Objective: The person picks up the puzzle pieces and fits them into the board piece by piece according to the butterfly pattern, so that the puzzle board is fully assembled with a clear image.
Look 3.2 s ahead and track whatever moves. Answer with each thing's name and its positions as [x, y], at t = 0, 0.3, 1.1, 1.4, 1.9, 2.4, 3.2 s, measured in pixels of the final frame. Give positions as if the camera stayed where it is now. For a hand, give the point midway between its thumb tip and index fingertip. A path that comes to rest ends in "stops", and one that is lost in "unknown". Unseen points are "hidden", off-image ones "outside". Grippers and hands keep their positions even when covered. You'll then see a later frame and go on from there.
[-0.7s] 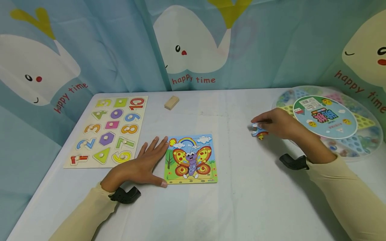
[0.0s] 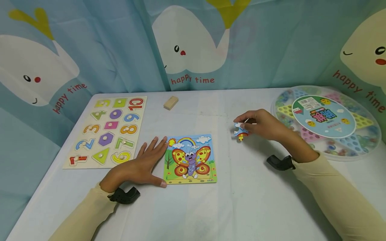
blue jigsaw piece with cloud and wing print: [241, 132] [234, 133] [218, 134] [212, 135] [203, 140] [202, 142] hidden
right hand: [246, 125] [241, 126] [226, 126] [219, 128] [210, 133] [208, 138] unknown

